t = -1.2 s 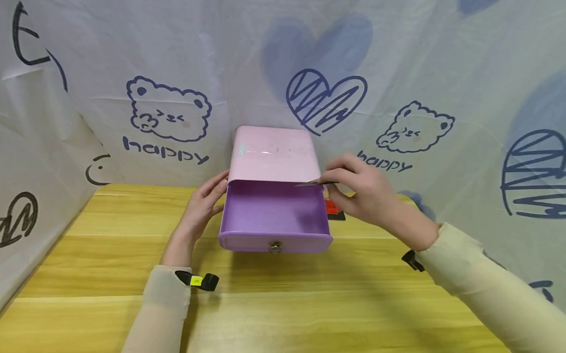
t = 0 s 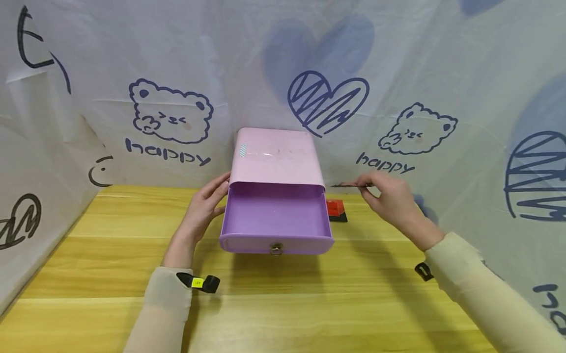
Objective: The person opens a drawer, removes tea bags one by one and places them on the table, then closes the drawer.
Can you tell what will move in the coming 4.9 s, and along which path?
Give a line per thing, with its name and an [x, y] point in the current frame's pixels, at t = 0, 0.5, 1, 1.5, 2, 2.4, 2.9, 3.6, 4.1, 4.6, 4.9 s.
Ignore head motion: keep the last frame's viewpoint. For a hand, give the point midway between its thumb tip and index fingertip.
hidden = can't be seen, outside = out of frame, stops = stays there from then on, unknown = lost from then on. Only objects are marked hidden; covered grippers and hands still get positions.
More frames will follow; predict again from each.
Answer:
reddish-brown and black tea bag: [348, 185] [356, 201] [359, 211] [363, 218] [365, 224] [361, 221] [355, 216] [354, 214] [359, 213] stops
right hand: [353, 187] [362, 195] [364, 207] [367, 216] [362, 222] [357, 220] [352, 215] [352, 213] [355, 203] [352, 192] [348, 193]

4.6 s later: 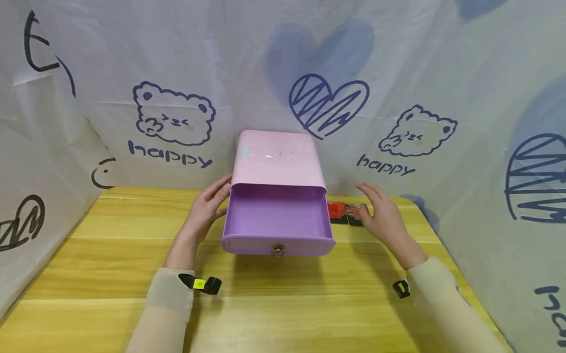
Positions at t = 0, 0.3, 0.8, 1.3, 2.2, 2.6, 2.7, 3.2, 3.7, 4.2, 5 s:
purple drawer: [278, 225] [278, 225] [278, 225] [278, 225] [278, 225] [278, 224] [278, 223] [278, 224] [278, 223] [280, 222] [278, 211]
right hand: [353, 194] [349, 194] [337, 200] [319, 219] [269, 256] [265, 255] [266, 255] [267, 254] [272, 251] [276, 246] [273, 228]

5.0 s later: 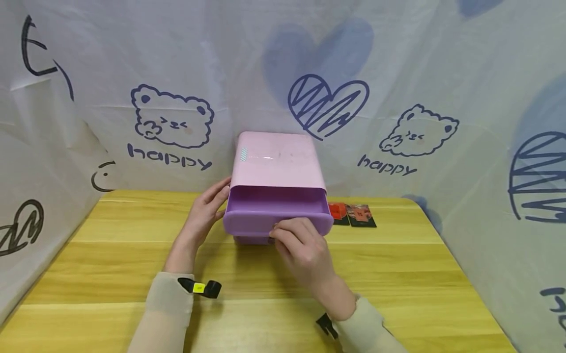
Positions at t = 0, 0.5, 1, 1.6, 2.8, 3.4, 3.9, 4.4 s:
purple drawer: [278, 213] [277, 205] [278, 200] stops
right hand: [273, 230] [272, 218] [273, 210] [274, 205] [272, 212] [268, 227] stops

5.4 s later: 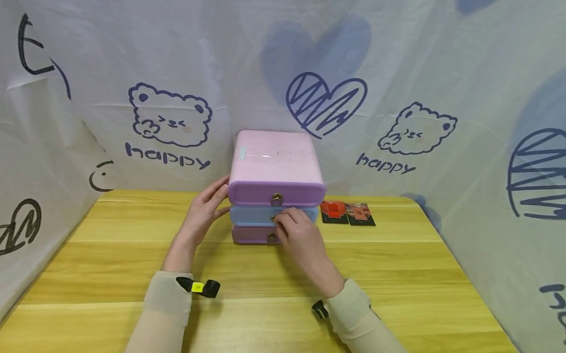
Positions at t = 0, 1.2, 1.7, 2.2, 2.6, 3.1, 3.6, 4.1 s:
blue drawer: [271, 217] [272, 220] [272, 225] [272, 230] [273, 235] [273, 240] stops
right hand: [276, 219] [273, 228] [272, 236] [270, 246] [271, 255] [271, 266] [271, 270] [269, 256]

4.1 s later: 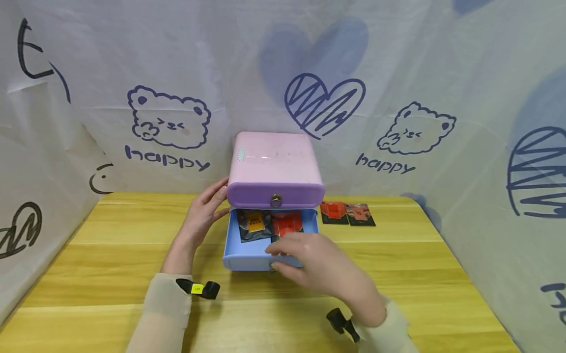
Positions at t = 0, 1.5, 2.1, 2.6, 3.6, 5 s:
bright red and black tea bag: [287, 227] [283, 231] [283, 231] [281, 229] [282, 231] [296, 215]
right hand: [269, 257] [283, 233] [284, 232] [283, 226] [288, 227] [303, 218]

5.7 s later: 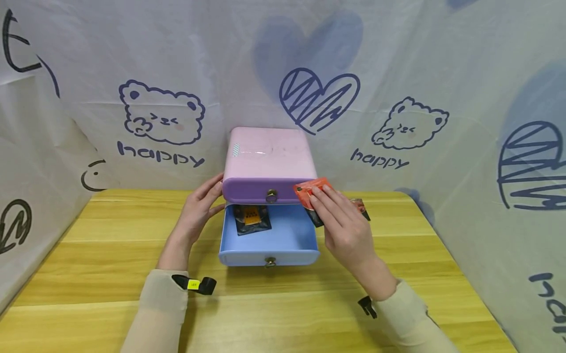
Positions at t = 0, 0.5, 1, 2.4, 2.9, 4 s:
bright red and black tea bag: [315, 199] [328, 196] [338, 194] [333, 212] [330, 228] [331, 234]
right hand: [316, 203] [330, 199] [337, 197] [333, 220] [332, 227] [326, 233]

